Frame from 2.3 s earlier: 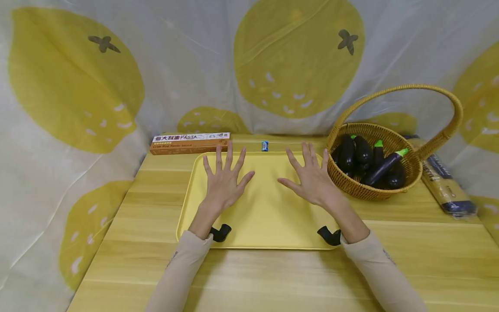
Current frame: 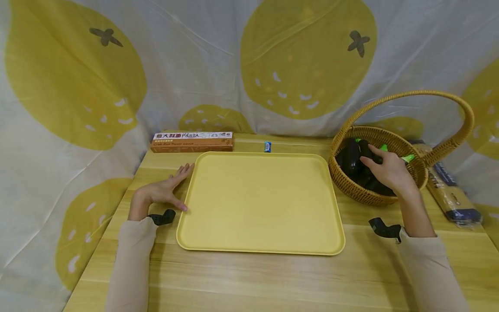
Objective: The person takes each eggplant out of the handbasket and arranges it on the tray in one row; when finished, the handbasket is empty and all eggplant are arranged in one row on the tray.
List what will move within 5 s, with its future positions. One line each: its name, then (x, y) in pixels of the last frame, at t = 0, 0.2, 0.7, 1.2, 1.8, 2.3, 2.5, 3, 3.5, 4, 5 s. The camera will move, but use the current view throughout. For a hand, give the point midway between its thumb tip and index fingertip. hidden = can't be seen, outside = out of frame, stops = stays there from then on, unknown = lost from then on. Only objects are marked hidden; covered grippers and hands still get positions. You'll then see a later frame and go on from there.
dark purple eggplant: (366, 153) (369, 153) (371, 154) (377, 166) (299, 179) (239, 173) (226, 174) (211, 176) (207, 178) (205, 178) (203, 181)
right hand: (360, 151) (362, 151) (367, 153) (380, 166) (300, 185) (233, 179) (219, 179) (202, 184) (197, 185) (192, 187) (314, 166)

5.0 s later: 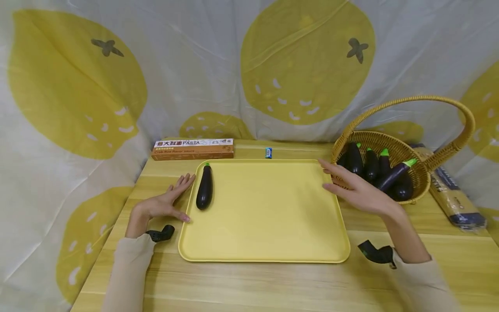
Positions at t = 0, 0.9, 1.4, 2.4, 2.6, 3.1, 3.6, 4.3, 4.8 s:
dark purple eggplant: (391, 178) (391, 178) (388, 180) (386, 174) (387, 169) (381, 172) stops
right hand: (316, 172) (406, 168) (399, 164) (385, 158) (384, 152) (372, 155) (372, 163) (377, 164) (377, 163)

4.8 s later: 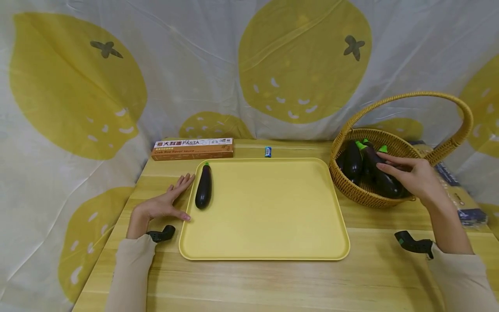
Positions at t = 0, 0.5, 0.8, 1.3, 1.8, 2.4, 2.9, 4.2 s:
dark purple eggplant: (380, 172) (368, 180) (347, 185) (286, 181) (238, 183) (231, 185) (229, 185) (221, 185)
right hand: (376, 160) (363, 169) (339, 173) (276, 171) (227, 172) (219, 174) (218, 176) (214, 180)

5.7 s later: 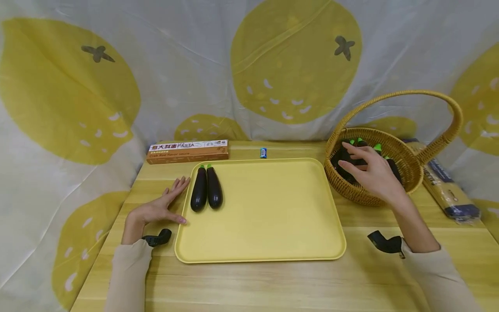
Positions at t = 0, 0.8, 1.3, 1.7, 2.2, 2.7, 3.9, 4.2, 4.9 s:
dark purple eggplant: (346, 158) (347, 156) (347, 157) (347, 157) (347, 163) (347, 164) (362, 169) (365, 176) (275, 181)
right hand: (336, 152) (340, 151) (340, 155) (341, 156) (345, 164) (342, 166) (363, 168) (367, 174) (274, 180)

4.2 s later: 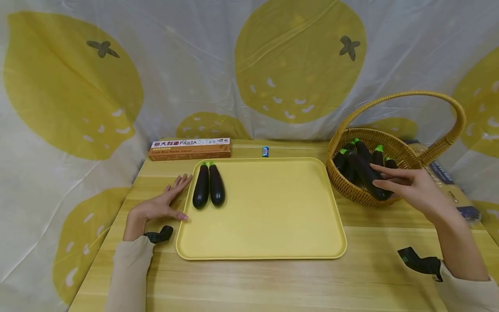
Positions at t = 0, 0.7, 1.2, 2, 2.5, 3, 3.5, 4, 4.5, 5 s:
dark purple eggplant: (368, 176) (278, 179) (240, 181) (232, 182) stops
right hand: (370, 174) (277, 179) (234, 179) (225, 179) (224, 180) (222, 180) (234, 175) (292, 163) (347, 155) (362, 152)

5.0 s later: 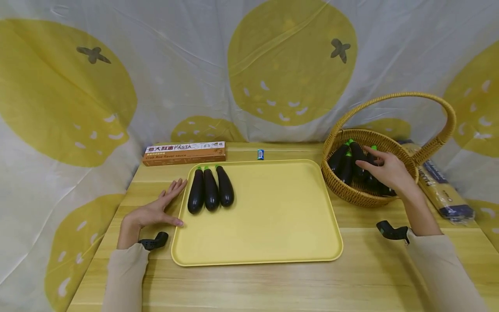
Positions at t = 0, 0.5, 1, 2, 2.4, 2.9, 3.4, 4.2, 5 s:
dark purple eggplant: (359, 159) (359, 159) (359, 159) (358, 161) (357, 163) (355, 167) (364, 172) (333, 187) (270, 182)
right hand: (356, 153) (353, 155) (353, 158) (351, 157) (350, 159) (350, 162) (361, 168) (330, 184) (264, 179)

